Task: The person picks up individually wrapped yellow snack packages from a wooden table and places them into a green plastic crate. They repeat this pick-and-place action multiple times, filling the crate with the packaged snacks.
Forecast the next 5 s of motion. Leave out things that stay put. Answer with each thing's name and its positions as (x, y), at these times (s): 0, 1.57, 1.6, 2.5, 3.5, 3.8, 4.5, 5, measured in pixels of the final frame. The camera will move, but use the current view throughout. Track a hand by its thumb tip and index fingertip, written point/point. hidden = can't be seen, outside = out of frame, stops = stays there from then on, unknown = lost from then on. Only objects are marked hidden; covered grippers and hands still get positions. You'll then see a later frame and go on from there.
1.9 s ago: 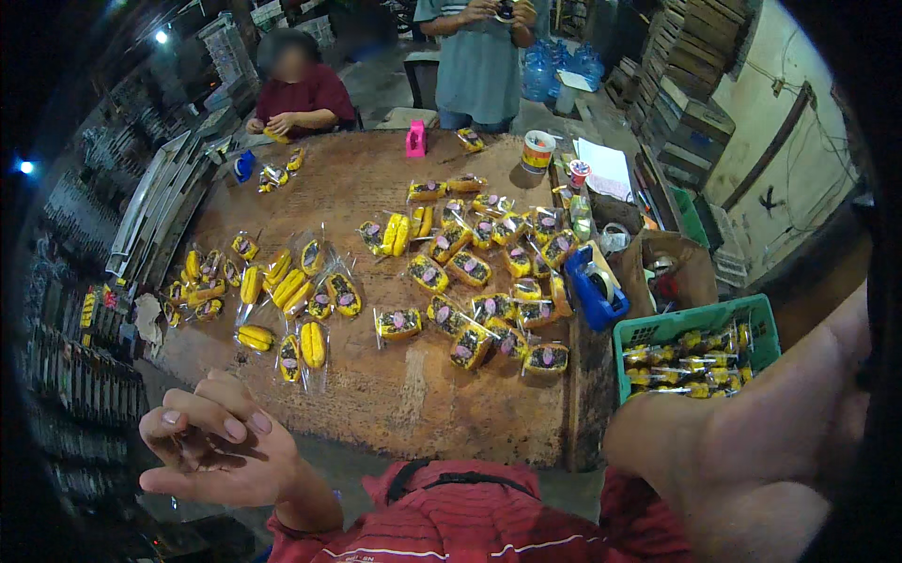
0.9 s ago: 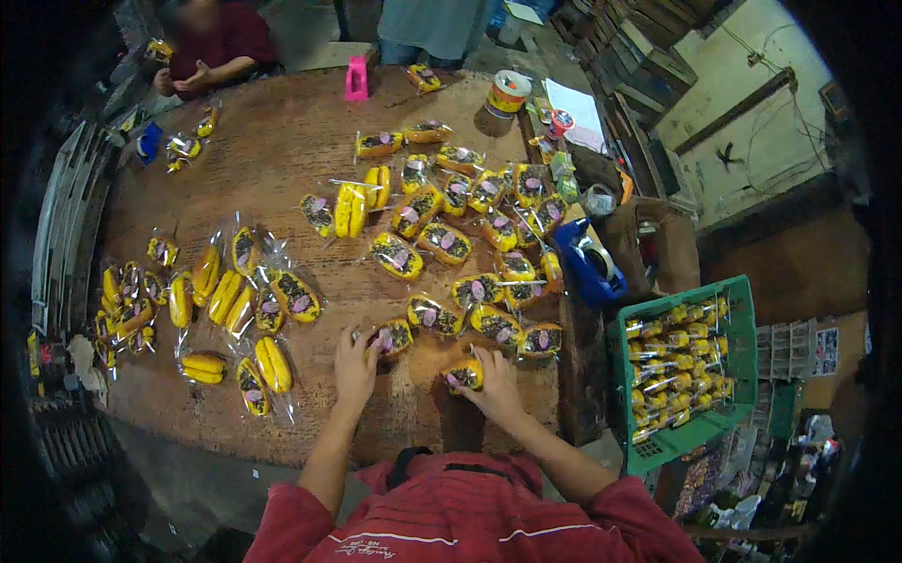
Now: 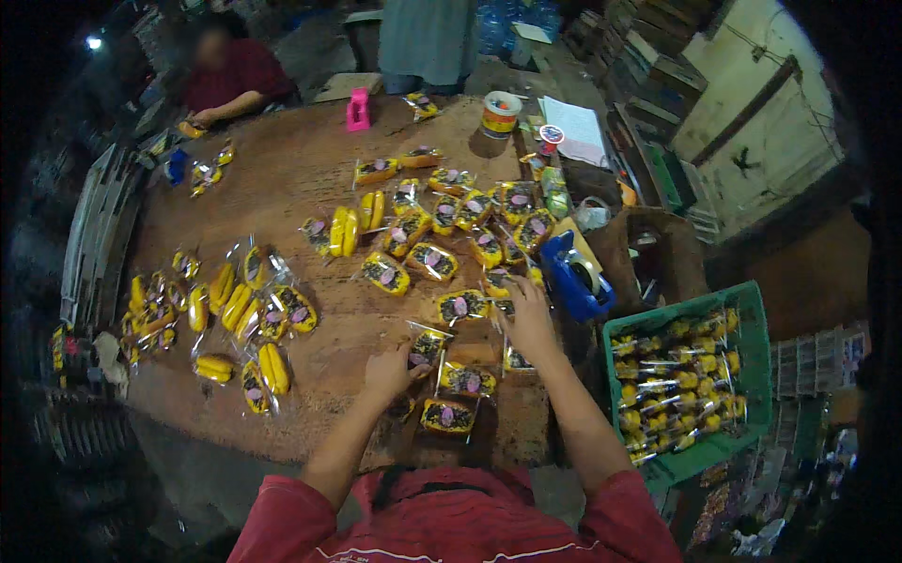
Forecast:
wrapped yellow bun with dark topping: (400, 408) (346, 400) (346, 405) (394, 429) (397, 417) (402, 423) (448, 452) (406, 492)
wrapped yellow bun with dark topping: (468, 380) (468, 380) (468, 380) (468, 380) (468, 380) (468, 380) (505, 409) (463, 421)
wrapped yellow bun with dark topping: (385, 273) (385, 273) (385, 273) (385, 273) (381, 390) (392, 399) (443, 417) (394, 442)
left hand: (426, 373)/(409, 343) (349, 422)/(324, 390) (351, 428)/(327, 395) (393, 458)/(386, 415) (400, 433)/(379, 391) (393, 434)/(386, 396) (447, 475)/(428, 419) (410, 513)/(392, 456)
right hand: (495, 310)/(506, 281) (427, 356)/(451, 340) (427, 353)/(451, 335) (370, 315)/(383, 286) (405, 346)/(434, 337) (482, 391)/(513, 359) (509, 429)/(496, 393) (467, 432)/(471, 400)

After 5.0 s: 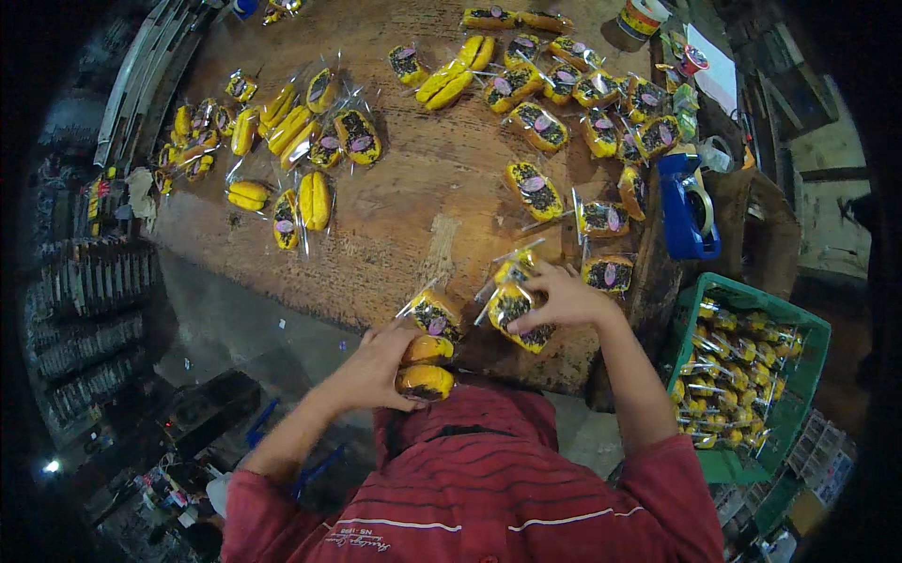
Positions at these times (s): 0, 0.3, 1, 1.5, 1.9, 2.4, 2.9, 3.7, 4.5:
wrapped yellow bun with dark topping: (424, 380) (404, 361) (417, 362) (742, 394) (731, 367) (732, 366) (741, 388) (735, 385) hidden
wrapped yellow bun with dark topping: (519, 317) (536, 341) (540, 381) (654, 486) (630, 429) (629, 421) (640, 431) (672, 449) (672, 449)
wrapped yellow bun with dark topping: (434, 317) (450, 323) (454, 312) (737, 304) (711, 282) (718, 290) (729, 298) (730, 308) (730, 308)
left hand: (418, 405)/(422, 331) (389, 371)/(443, 328) (396, 360)/(445, 319) (699, 389)/(735, 305) (686, 359)/(714, 300) (684, 358)/(719, 304) (706, 378)/(747, 322) (658, 369)/(674, 329) (475, 113)/(448, 82)
right hand: (515, 330)/(529, 294) (514, 366)/(536, 330) (523, 410)/(557, 399) (650, 524)/(682, 497) (665, 472)/(675, 432) (654, 439)/(657, 426) (645, 454)/(652, 435) (715, 383)/(737, 363) (603, 128)/(625, 109)

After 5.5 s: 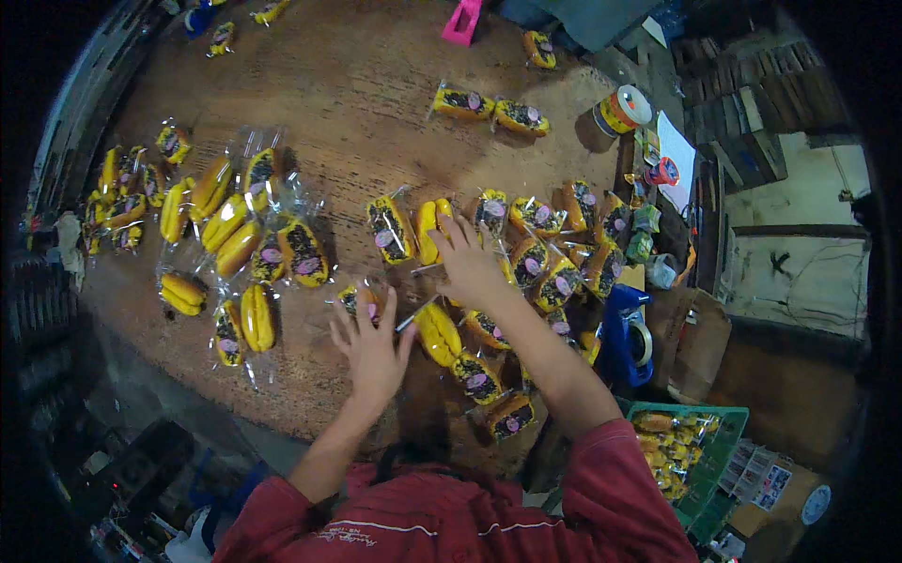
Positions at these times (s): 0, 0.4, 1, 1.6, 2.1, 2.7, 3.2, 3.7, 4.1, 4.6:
wrapped yellow split bun: (438, 334) (449, 329) (385, 419) (386, 418) (386, 418) (386, 418) (386, 418) (386, 417) (361, 417) (382, 433)
wrapped yellow split bun: (433, 229) (450, 261) (430, 416) (448, 434) (433, 467) (433, 467) (433, 467) (433, 467) (421, 445) (424, 434)
wrapped yellow bun with dark topping: (359, 303) (365, 310) (365, 310) (365, 310) (365, 310) (389, 354) (373, 362) stops
left hand: (415, 333)/(394, 295) (437, 332)/(424, 303) (383, 401)/(386, 383) (385, 362)/(376, 337) (380, 384)/(356, 342) (402, 349)/(392, 310) (375, 201)/(373, 174) (390, 428)/(393, 390) (370, 433)/(340, 393) (373, 433)/(397, 412)
right hand: (440, 265)/(439, 232) (453, 278)/(468, 246) (465, 406)/(477, 388) (457, 421)/(470, 410) (471, 376)/(509, 353) (473, 257)/(509, 266) (485, 370)/(508, 351) (446, 382)/(492, 358) (415, 445)/(452, 417) (520, 415)/(509, 389)

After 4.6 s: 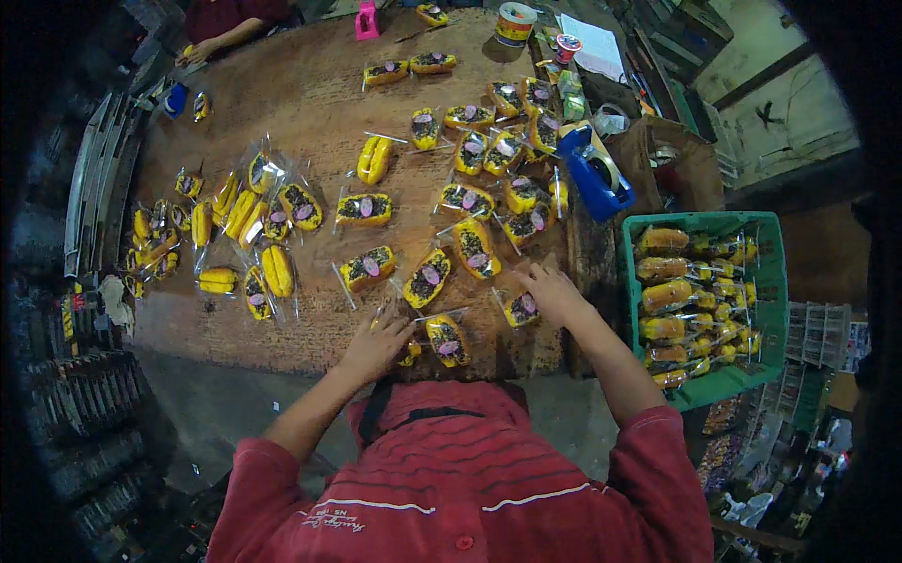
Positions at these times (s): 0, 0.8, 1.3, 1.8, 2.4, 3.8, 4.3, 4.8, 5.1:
wrapped yellow split bun: (406, 349) (361, 283) (381, 281) (375, 299) (359, 227) (725, 290) (697, 284) (696, 290) (697, 297)
wrapped yellow split bun: (445, 339) (445, 342) (446, 339) (443, 302) (441, 334) (712, 402) (701, 376) (681, 372) (683, 371)
wrapped yellow bun with dark topping: (366, 267) (375, 254) (372, 262) (366, 271) (381, 206) hidden hidden hidden hidden
left hand: (397, 352)/(411, 321) (372, 283)/(361, 241) (372, 311)/(362, 257) (366, 313)/(350, 260) (369, 228)/(367, 218) (712, 316)/(710, 265) (682, 303)/(686, 251) (682, 308)/(698, 249) (687, 309)/(697, 246)
right hand: (539, 300)/(518, 277) (436, 354)/(465, 339) (434, 364)/(477, 317) (458, 320)/(426, 297) (451, 354)/(439, 310) (714, 410)/(711, 363) (706, 380)/(693, 338) (684, 373)/(679, 347) (689, 377)/(676, 366)

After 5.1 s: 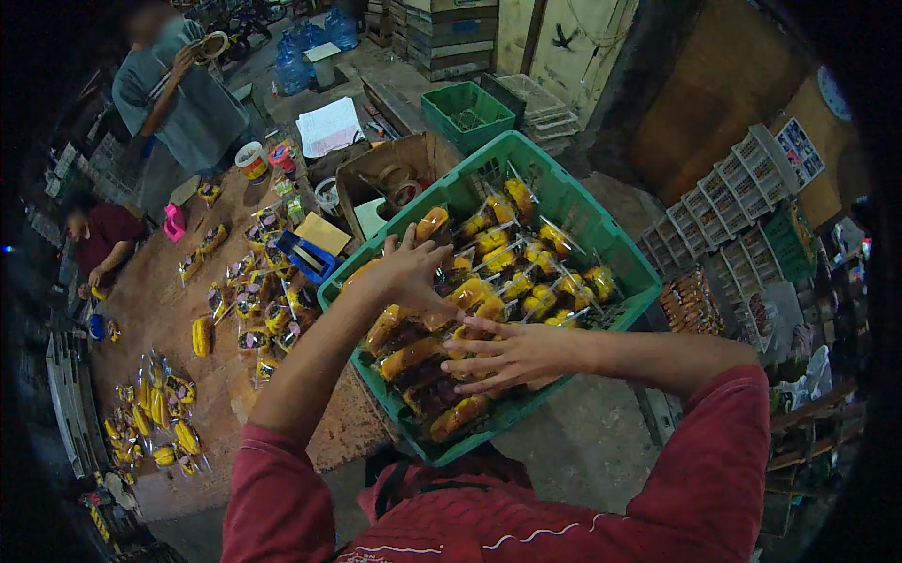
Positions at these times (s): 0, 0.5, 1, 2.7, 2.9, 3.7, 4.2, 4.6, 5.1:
wrapped yellow split bun: (469, 296) (454, 306) (454, 306) hidden hidden hidden hidden hidden hidden
wrapped yellow bun with dark topping: (192, 263) (192, 263) (192, 263) (192, 263) (192, 263) (198, 275) (208, 334) (215, 339) (204, 372)
wrapped yellow bun with dark topping: (204, 243) (204, 243) (204, 243) (204, 243) (204, 243) (204, 243) (204, 243) (214, 269) (228, 409)
wrapped yellow bun with dark topping: (202, 336) (202, 336) (202, 336) (242, 378) (249, 387) (259, 419) (259, 419) (259, 419) (239, 451)
left hand: (455, 319)/(442, 245) (423, 247)/(419, 221) (414, 265)/(415, 240) (228, 380)/(229, 373) (240, 398)/(235, 392) (221, 259)/(218, 245) (221, 334)/(217, 316) (218, 352)/(204, 337) (224, 461)/(209, 445)
right hand: (520, 382)/(459, 389) (485, 268)/(486, 250) (460, 272)/(460, 256) (305, 332)/(314, 309) (315, 359)/(323, 352) (262, 268)/(270, 243) (227, 283)/(247, 254) (218, 288)/(214, 258) (240, 432)/(234, 396)

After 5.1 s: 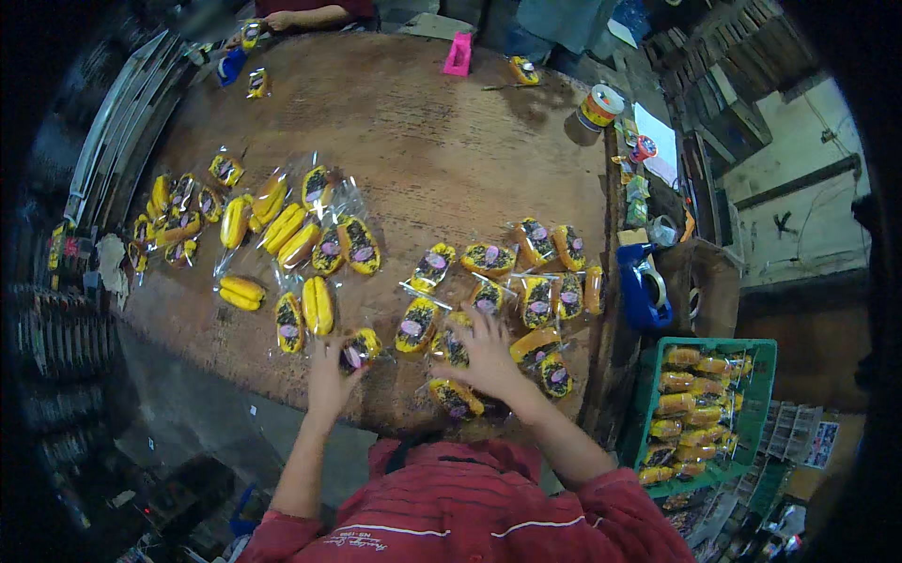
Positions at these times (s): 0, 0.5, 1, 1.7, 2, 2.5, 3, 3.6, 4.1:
wrapped yellow bun with dark topping: (358, 349) (390, 376) (402, 400) (408, 402) (415, 403) (430, 401) (419, 412) (397, 403) (400, 352)
wrapped yellow bun with dark topping: (502, 379) (502, 379) (502, 379) (496, 412) (553, 395) (550, 400) (538, 423) (514, 393) (463, 327)
left hand: (362, 370)/(351, 339) (382, 388)/(355, 357) (407, 414)/(403, 391) (429, 429)/(412, 391) (431, 429)/(431, 382) (435, 430)/(438, 376) (435, 436)/(425, 395) (412, 429)/(388, 374) (388, 352)/(420, 321)
right hand: (438, 366)/(455, 321) (414, 311)/(432, 286) (541, 405)/(541, 399) (505, 414)/(499, 396) (545, 409)/(560, 378) (544, 409)/(556, 377) (533, 438)/(546, 410) (531, 391)/(514, 379) (478, 326)/(471, 318)

